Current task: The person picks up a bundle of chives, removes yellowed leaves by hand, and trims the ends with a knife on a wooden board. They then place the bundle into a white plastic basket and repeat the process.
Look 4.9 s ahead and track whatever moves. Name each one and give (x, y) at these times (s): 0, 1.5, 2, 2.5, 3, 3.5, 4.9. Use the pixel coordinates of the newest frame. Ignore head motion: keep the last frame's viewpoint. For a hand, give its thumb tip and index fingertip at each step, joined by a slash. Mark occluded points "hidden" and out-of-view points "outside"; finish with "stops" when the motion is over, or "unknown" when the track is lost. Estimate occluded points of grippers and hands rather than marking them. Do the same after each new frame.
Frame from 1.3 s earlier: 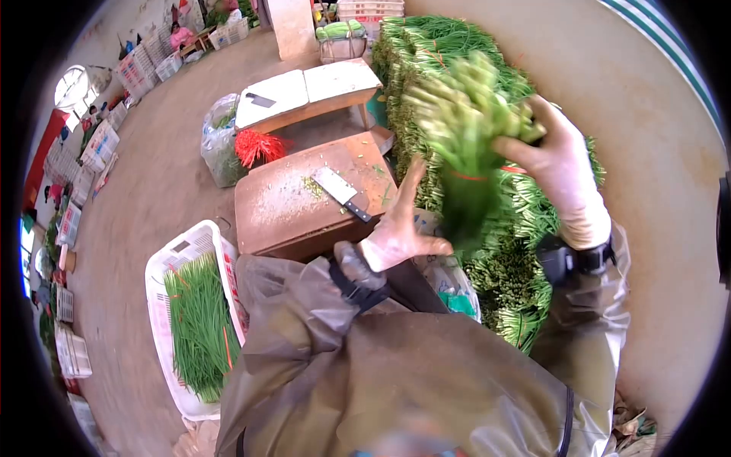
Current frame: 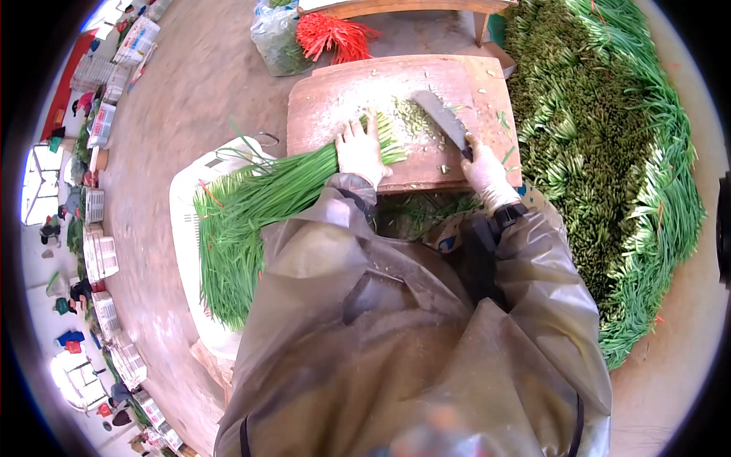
chive bundle with red tie: (299, 183) (300, 173) (296, 172) (396, 273) (336, 297) (269, 273) (263, 297)
cleaver with black handle: (448, 123) (382, 118) (453, 123) (471, 184) stops
left hand: (386, 165)/(369, 102) (381, 142)/(369, 120) (351, 180)/(335, 120) (354, 290)/(332, 215) (298, 309)/(339, 257) (221, 290)/(256, 233) (230, 329)/(265, 255)
right hand: (462, 156)/(469, 133) (407, 139)/(407, 140) (456, 150)/(464, 132) (401, 234)/(351, 261) (343, 337)/(354, 238) (466, 373)/(464, 362) (412, 379)/(414, 352)

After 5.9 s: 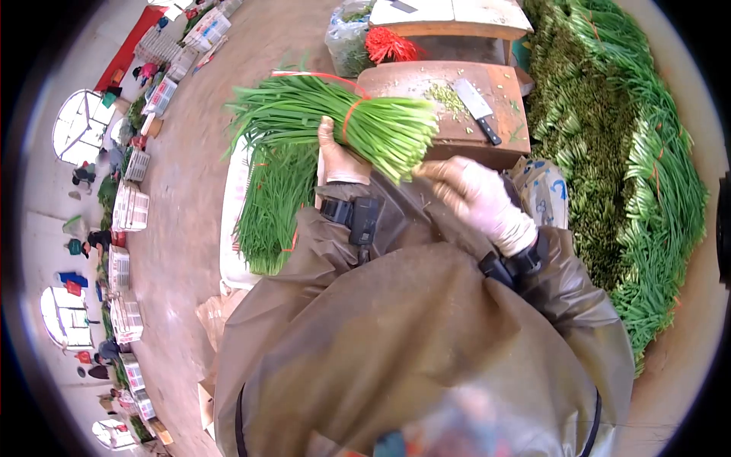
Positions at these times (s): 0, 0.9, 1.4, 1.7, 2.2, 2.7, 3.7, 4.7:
chive bundle with red tie: (329, 118) (425, 111) (425, 113) (411, 102) (423, 115) (425, 113) (451, 93) (417, 106)
left hand: (320, 114)/(348, 99) (425, 142)/(419, 115) (401, 126)/(410, 113) (401, 114)/(406, 102) (394, 123)/(408, 112) (411, 116)/(419, 108) (462, 108)/(452, 85) (406, 122)/(424, 111)
right hand: (439, 186)/(429, 170) (447, 123)/(454, 102) (485, 123)/(475, 116) (496, 145)/(492, 131) (470, 141)/(469, 115) (490, 118)/(483, 102) (450, 164)/(461, 132) (475, 142)/(467, 148)

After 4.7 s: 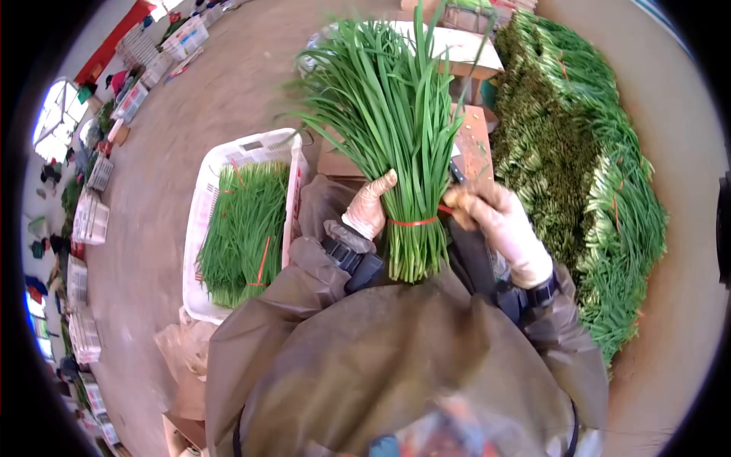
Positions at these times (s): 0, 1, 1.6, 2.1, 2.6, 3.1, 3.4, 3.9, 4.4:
chive bundle with red tie: (402, 154) (405, 166) (407, 164) (414, 171) (428, 170) (427, 167) (387, 164) (410, 158) (393, 182)
left hand: (392, 170)/(407, 159) (404, 185)/(416, 174) (408, 186)/(418, 178) (417, 203)/(417, 183) (437, 222)/(431, 185) (428, 227)/(427, 190) (371, 199)/(388, 180) (399, 161)/(414, 161) (372, 206)/(408, 215)
right hand: (462, 197)/(452, 201) (418, 161)/(419, 162) (416, 178)/(426, 158) (436, 177)/(437, 178) (496, 142)/(490, 136) (518, 34)/(512, 34) (535, 166)/(531, 164) (431, 219)/(417, 206) (410, 244)/(404, 217)

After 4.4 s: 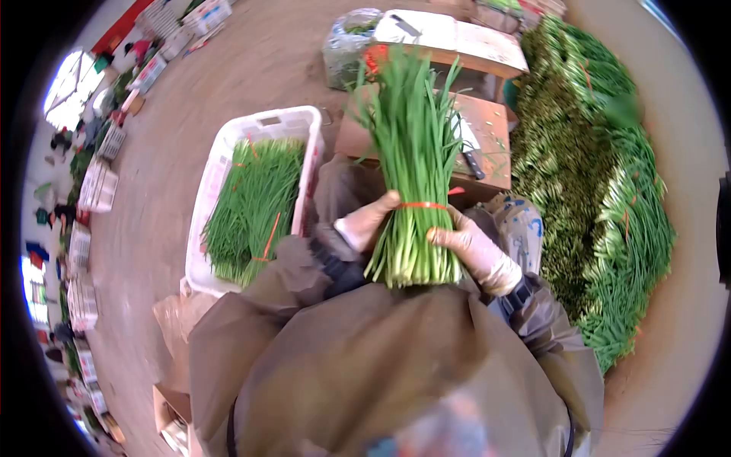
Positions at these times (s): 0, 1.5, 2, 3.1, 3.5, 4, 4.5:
chive bundle with red tie: (416, 166) (258, 210) (264, 223) stops
chive bundle with red tie: hidden hidden hidden (517, 393) (561, 402) (518, 198) (497, 138)
left hand: (393, 187)/(427, 200) (250, 263)/(240, 254) (259, 220)/(249, 211) (264, 164)/(261, 166) (334, 105)/(334, 98) (512, 140)/(533, 160) (492, 153)/(490, 126)
right hand: (429, 228)/(424, 201) (434, 239)/(435, 230) (506, 237)/(510, 225) (502, 377)/(495, 390) (574, 408)/(569, 394) (520, 258)/(522, 218) (515, 136)/(521, 110)

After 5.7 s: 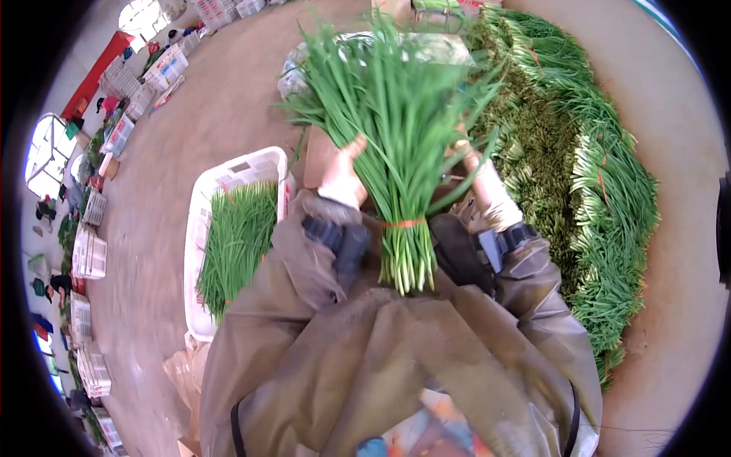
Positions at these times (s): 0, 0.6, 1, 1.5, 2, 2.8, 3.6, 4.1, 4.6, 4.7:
cleaver with black handle: (424, 147) (424, 147) (424, 147) (424, 147) (420, 139) (381, 125) (369, 132) (411, 131) (422, 148) (422, 148)
chive bundle with red tie: (397, 160) (421, 152) (390, 162) (319, 95) (327, 158) (307, 160) (308, 159) (321, 160) (338, 130) (355, 141)
left hand: (364, 132)/(374, 128) (365, 177)/(379, 190) (391, 167)/(392, 136) (323, 102)/(315, 77) (342, 158)/(330, 132) (363, 148)/(353, 137) (363, 149)/(352, 136) (350, 161)/(343, 125) (347, 147)/(325, 105) (336, 142)/(334, 120)
right hand: (457, 144)/(450, 138) (420, 162)/(426, 122) (395, 140)/(393, 125) (438, 155)/(446, 146) (430, 161)/(430, 145) (393, 135)/(398, 137) (379, 140)/(384, 147) (423, 142)/(426, 139) (390, 171)/(380, 178) (383, 161)/(357, 176)

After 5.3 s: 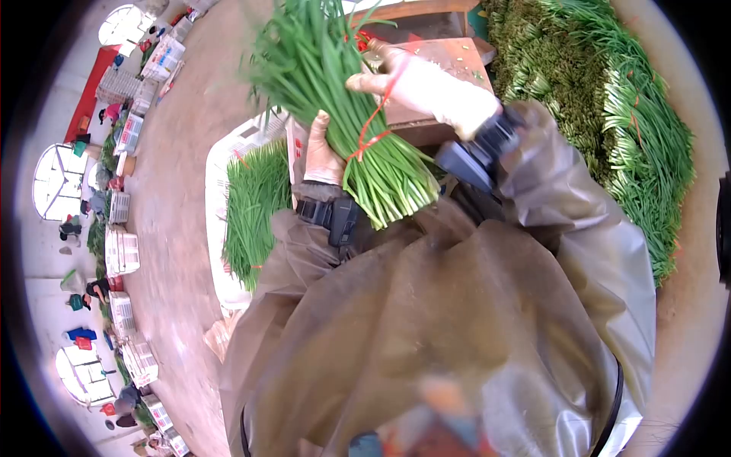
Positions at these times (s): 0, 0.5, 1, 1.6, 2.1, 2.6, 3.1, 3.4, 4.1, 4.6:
chive bundle with red tie: (340, 114) (306, 131) (305, 131) (301, 133) (297, 131) (260, 152) (278, 146) (276, 144) (244, 159) (275, 151)
left hand: (321, 104)/(334, 91) (271, 127)/(307, 102) (264, 131)/(298, 96) (264, 139)/(288, 97) (261, 142)/(291, 96) (225, 163)/(253, 117) (238, 162)/(262, 112) (236, 156)/(258, 110) (207, 176)/(230, 125) (241, 153)/(263, 121)
right hand: (354, 79)/(366, 57) (436, 136)/(431, 123) (426, 140)/(427, 129) (405, 154)/(410, 141) (405, 146)/(417, 135) (475, 137)/(479, 128) (382, 155)/(387, 144) (415, 143)/(415, 139) (461, 141)/(461, 134) (343, 135)/(347, 125)

